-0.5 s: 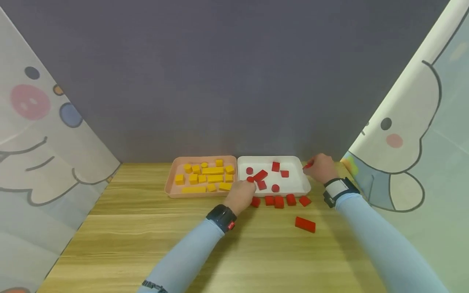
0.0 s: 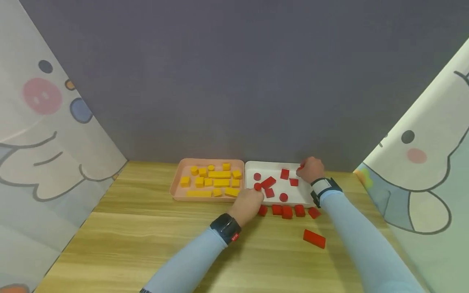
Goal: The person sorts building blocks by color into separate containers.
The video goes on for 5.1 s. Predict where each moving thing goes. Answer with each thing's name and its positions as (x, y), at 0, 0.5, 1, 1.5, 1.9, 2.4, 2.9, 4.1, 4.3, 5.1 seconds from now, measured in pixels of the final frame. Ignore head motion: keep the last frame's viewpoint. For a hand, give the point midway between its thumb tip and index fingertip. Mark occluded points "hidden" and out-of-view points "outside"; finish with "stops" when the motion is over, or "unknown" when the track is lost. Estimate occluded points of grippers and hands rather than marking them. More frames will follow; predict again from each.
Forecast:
red cube block: (314, 212) (314, 212) (314, 212) (314, 212) (314, 212) (314, 212) (314, 211) (318, 209) (319, 208) (295, 176)
right hand: (302, 173) (301, 171) (300, 170) (308, 170) (321, 175) (325, 213) (314, 218) (321, 220) (320, 217) (295, 182)

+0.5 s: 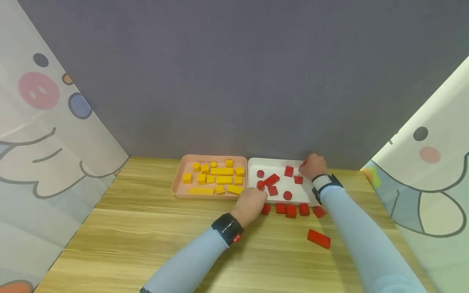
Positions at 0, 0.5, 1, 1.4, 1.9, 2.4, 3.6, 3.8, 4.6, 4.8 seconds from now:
red cube block: (319, 212) (319, 212) (319, 212) (319, 212) (319, 212) (319, 210) (323, 208) (324, 207) (300, 175) (291, 173)
right hand: (306, 169) (305, 168) (314, 169) (327, 174) (331, 213) (319, 218) (326, 221) (326, 217) (299, 181) (291, 179)

